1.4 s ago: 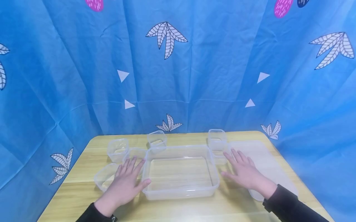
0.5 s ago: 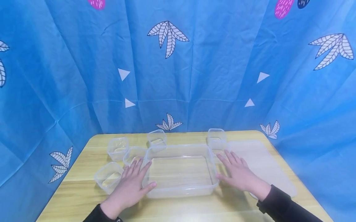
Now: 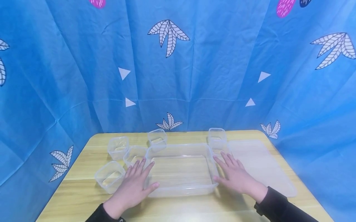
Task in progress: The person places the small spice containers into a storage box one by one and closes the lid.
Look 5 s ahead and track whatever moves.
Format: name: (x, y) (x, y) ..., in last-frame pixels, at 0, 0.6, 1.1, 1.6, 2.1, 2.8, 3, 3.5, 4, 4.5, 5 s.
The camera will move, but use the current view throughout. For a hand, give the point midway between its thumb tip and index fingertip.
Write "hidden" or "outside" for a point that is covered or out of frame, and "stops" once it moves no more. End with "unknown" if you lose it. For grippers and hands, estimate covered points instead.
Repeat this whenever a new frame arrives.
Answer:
left hand: (152, 172) (155, 174) (156, 176) (157, 177) (159, 181) (159, 184) stops

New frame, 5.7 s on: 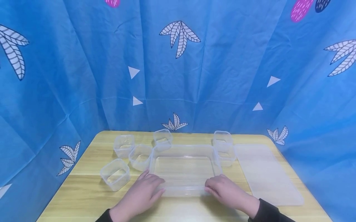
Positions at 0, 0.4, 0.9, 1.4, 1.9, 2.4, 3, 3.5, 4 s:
left hand: (160, 187) (157, 187) (152, 180) (137, 175) (125, 173) (119, 176) stops

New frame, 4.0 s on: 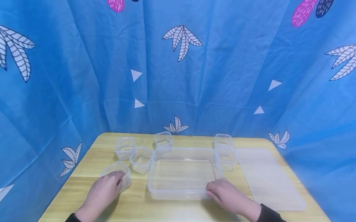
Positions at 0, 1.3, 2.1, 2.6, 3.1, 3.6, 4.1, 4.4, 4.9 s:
small clear plastic spice container: (117, 176) (123, 169) (133, 160) (141, 155) (153, 150) (160, 149) (163, 154) (164, 157) (163, 161)
left hand: (119, 180) (125, 169) (134, 162) (143, 157) (152, 155) (158, 155) (161, 159) (163, 162) (163, 166)

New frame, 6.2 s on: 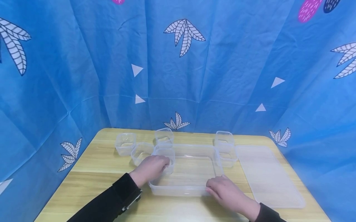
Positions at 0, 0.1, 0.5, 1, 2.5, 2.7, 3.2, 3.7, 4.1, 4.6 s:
left hand: (162, 167) (162, 167) (161, 164) (161, 164) (163, 159) (159, 157) (147, 154) (141, 158) (141, 160) (140, 163)

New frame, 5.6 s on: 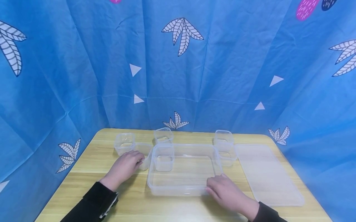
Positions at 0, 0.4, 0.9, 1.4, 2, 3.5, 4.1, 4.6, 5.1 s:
small clear plastic spice container: (140, 157) (137, 158) (136, 157) (138, 152) (146, 147) (179, 147) (186, 150) (189, 154) (189, 160)
left hand: (138, 162) (136, 162) (136, 159) (137, 155) (146, 150) (179, 151) (186, 153) (189, 156) (191, 160)

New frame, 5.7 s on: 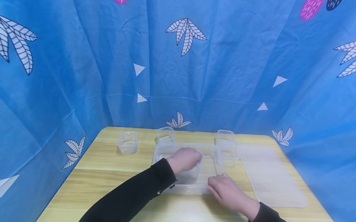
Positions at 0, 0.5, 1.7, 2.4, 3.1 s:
small clear plastic spice container: (190, 164) (189, 165) (186, 164) (185, 161) (184, 158)
left hand: (191, 163) (189, 165) (186, 168) (184, 166) (184, 162)

